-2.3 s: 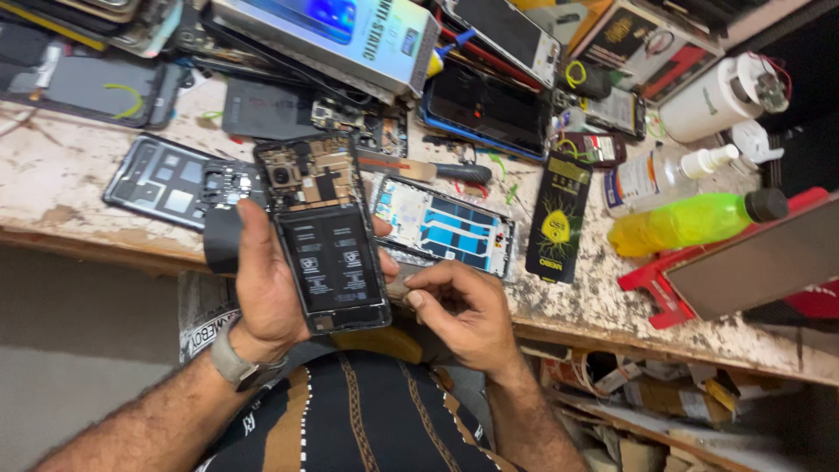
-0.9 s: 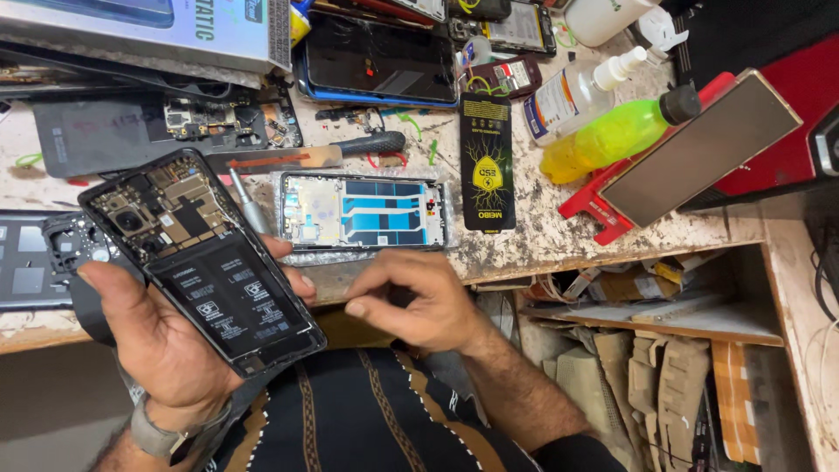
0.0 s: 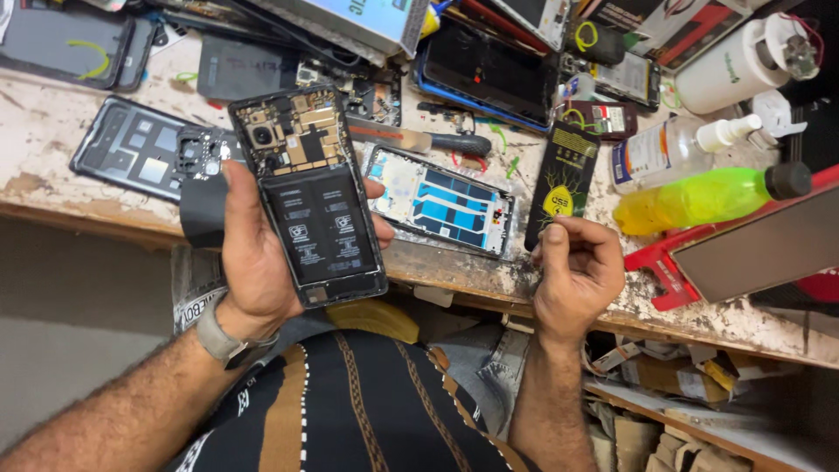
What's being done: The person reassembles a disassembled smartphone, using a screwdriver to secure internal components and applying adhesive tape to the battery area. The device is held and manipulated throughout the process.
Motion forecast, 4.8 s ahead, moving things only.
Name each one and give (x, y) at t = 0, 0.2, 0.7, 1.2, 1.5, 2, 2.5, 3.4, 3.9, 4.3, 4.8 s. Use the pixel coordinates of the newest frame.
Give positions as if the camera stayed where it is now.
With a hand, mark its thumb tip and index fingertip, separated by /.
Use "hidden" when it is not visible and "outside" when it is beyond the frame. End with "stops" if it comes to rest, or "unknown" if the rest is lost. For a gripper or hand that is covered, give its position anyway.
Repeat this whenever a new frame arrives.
opened smartphone with exposed battery: (309, 197) (308, 196) (307, 192) (309, 192) (310, 194) (294, 221) (21, 180) outside outside outside outside
silver precision screwdriver: (341, 175) (341, 175) (341, 175) (341, 175) (341, 175) (341, 175) (341, 175) (337, 143) (274, 185) (267, 187) (255, 186)
left hand: (219, 166)/(356, 169) (222, 168)/(356, 168) (226, 168)/(351, 159) (225, 164)/(365, 165) (239, 166)/(370, 171) (211, 198)/(358, 199) outside/(70, 143) outside/(42, 106) outside/(3, 101) outside/(13, 111) outside/(7, 110)
right hand: (555, 227)/(565, 225) (554, 228)/(564, 226) (554, 229)/(563, 227) (551, 226)/(561, 224) (549, 226)/(559, 222) (491, 233)/(499, 227) (357, 221)/(359, 200) (258, 157)/(264, 84) (217, 205)/(198, 190) (177, 203)/(175, 189) (167, 219)/(141, 171)

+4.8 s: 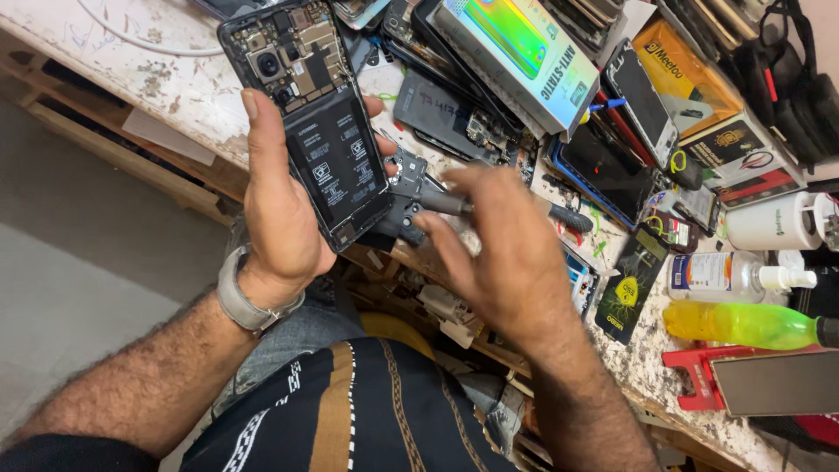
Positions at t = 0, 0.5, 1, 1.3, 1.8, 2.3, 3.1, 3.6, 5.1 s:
opened smartphone with exposed battery: (309, 123) (293, 115) (279, 115) (276, 113) (256, 117) (309, 127) (274, 102) (273, 102) (257, 88)
silver precision screwdriver: (443, 203) (436, 196) (429, 194) (427, 195) (438, 177) (410, 179) (408, 206) (399, 207) (406, 197)
left hand: (232, 87)/(356, 96) (206, 85)/(341, 94) (197, 87)/(326, 83) (185, 84)/(318, 81) (168, 78)/(309, 84) (242, 67)/(340, 93) (178, 45)/(313, 62) (176, 45)/(313, 63) (152, 32)/(301, 49)
right hand: (433, 212)/(448, 176) (436, 191)/(445, 160) (425, 199)/(436, 173) (427, 205)/(427, 181) (438, 190)/(432, 171) (402, 185)/(393, 162) (412, 218)/(414, 197) (398, 219)/(398, 188) (411, 210)/(401, 188)

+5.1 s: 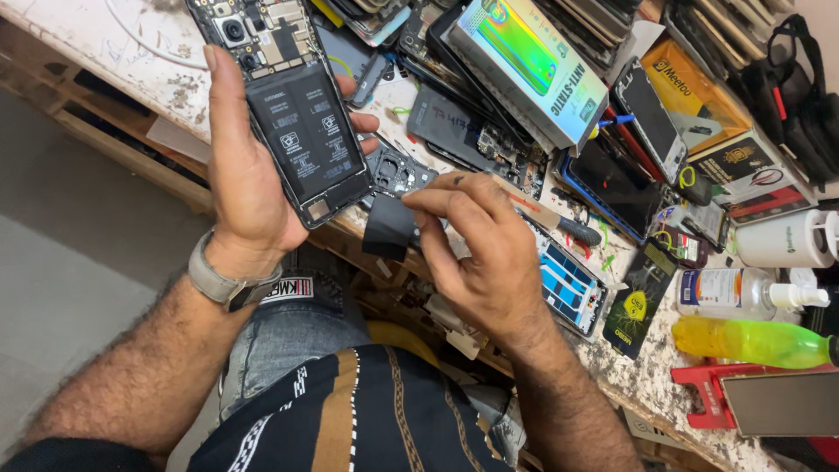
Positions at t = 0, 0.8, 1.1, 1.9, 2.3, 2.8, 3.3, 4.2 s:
opened smartphone with exposed battery: (285, 102) (319, 128) (297, 112) (290, 108) (291, 107) (293, 107) (291, 100) (287, 112)
silver precision screwdriver: (419, 207) (438, 182) (435, 209) (410, 222) (399, 223) (394, 218) (403, 214) (427, 201)
left hand: (195, 49)/(326, 68) (257, 68)/(348, 98) (221, 54)/(343, 86) (203, 58)/(333, 75) (208, 53)/(334, 77) (211, 59)/(338, 80) (203, 45)/(331, 71) (210, 54)/(329, 81)
right hand: (424, 220)/(416, 198) (437, 194)/(431, 177) (431, 215)/(435, 196) (390, 228)/(396, 205) (386, 238)/(380, 207) (390, 225)/(387, 185) (390, 235)/(409, 188) (419, 208)/(415, 193)

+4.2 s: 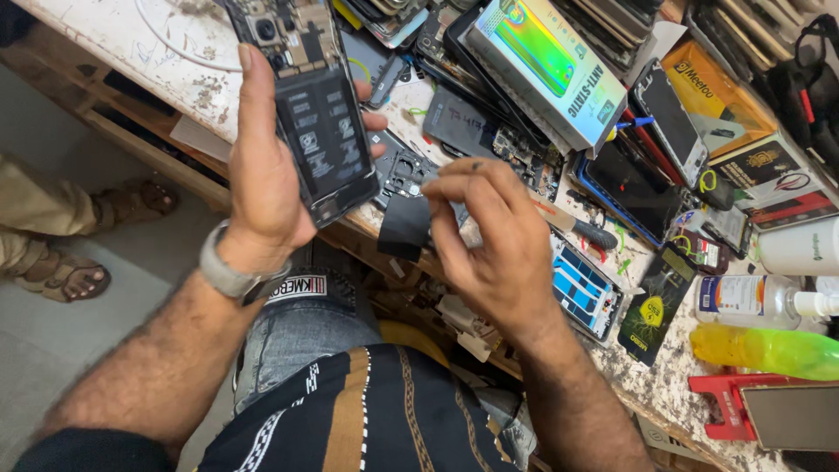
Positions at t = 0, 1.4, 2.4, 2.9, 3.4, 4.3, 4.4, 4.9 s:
opened smartphone with exposed battery: (307, 104) (276, 98) (300, 102) (299, 96) (299, 96) (306, 131) (330, 136) (324, 128)
silver precision screwdriver: (443, 194) (442, 203) (401, 220) (406, 214) (403, 214) (431, 172) (423, 172) (445, 180)
left hand: (234, 45)/(348, 73) (170, 53)/(311, 56) (203, 49)/(334, 60) (202, 44)/(337, 57) (207, 41)/(341, 59) (234, 69)/(343, 101) (271, 83)/(362, 113) (260, 62)/(358, 100)
right hand: (436, 201)/(432, 185) (441, 210)/(447, 195) (390, 242)/(401, 185) (406, 233)/(407, 177) (399, 220)/(411, 185) (434, 184)/(426, 165) (420, 183)/(415, 165) (450, 192)/(450, 174)

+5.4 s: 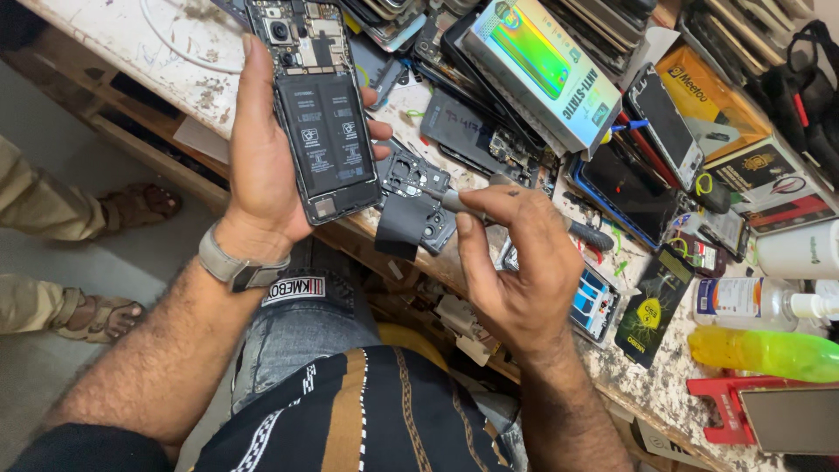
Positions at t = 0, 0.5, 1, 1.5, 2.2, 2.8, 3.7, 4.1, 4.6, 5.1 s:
opened smartphone with exposed battery: (316, 102) (310, 99) (327, 97) (335, 100) (337, 99) (334, 93) (331, 130) (337, 126) (333, 92) (350, 94)
silver precision screwdriver: (459, 202) (484, 186) (421, 206) (408, 211) (411, 213) (415, 211) (436, 179) (448, 183) (414, 231) (407, 227)
left hand: (237, 36)/(358, 80) (229, 29)/(349, 62) (244, 29)/(369, 64) (258, 38)/(376, 65) (269, 31)/(383, 68) (259, 25)/(381, 67) (273, 65)/(368, 101) (287, 62)/(372, 103) (238, 32)/(367, 56) (275, 31)/(391, 59)
right hand: (465, 213)/(473, 196) (487, 199)/(497, 182) (426, 219)/(431, 198) (414, 224)/(416, 203) (407, 221)/(415, 187) (411, 219)/(420, 171) (427, 191)/(424, 170) (451, 198)/(448, 181) (421, 240)/(428, 223) (401, 235)/(411, 213)

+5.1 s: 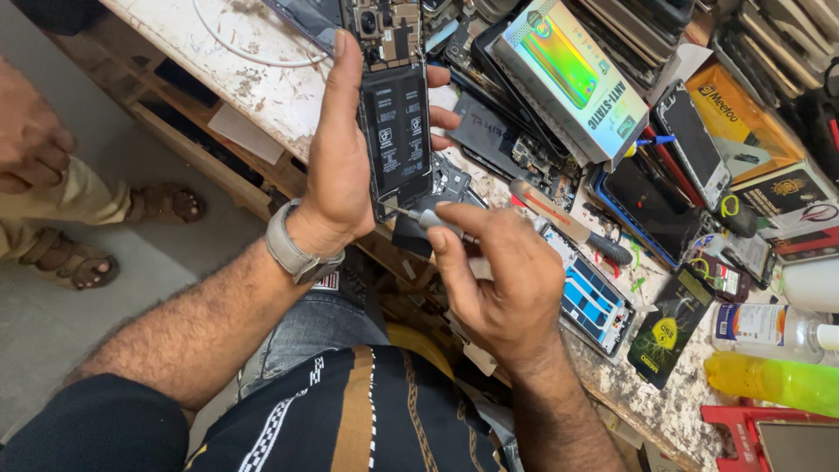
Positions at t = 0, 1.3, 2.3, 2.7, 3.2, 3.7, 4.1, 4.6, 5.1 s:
opened smartphone with exposed battery: (391, 96) (381, 85) (366, 132) (368, 127) (368, 109) (369, 107) (371, 106) stops
silver precision screwdriver: (438, 223) (434, 212) (447, 174) (473, 184) (443, 225) (412, 232) (403, 231) (410, 228) (418, 227)
left hand: (329, 34)/(430, 65) (322, 19)/(425, 53) (315, 72)/(398, 101) (320, 56)/(401, 97) (307, 36)/(400, 81) (309, 37)/(395, 68) (313, 37)/(396, 68) (322, 37)/(400, 70) (326, 38)/(402, 67)
right hand: (431, 231)/(443, 209) (438, 216)/(442, 192) (441, 185)/(438, 166) (468, 193)/(471, 177) (433, 234)/(438, 217) (412, 243)/(413, 224) (404, 247)/(399, 226) (417, 229)/(418, 213) (419, 229)/(417, 196)

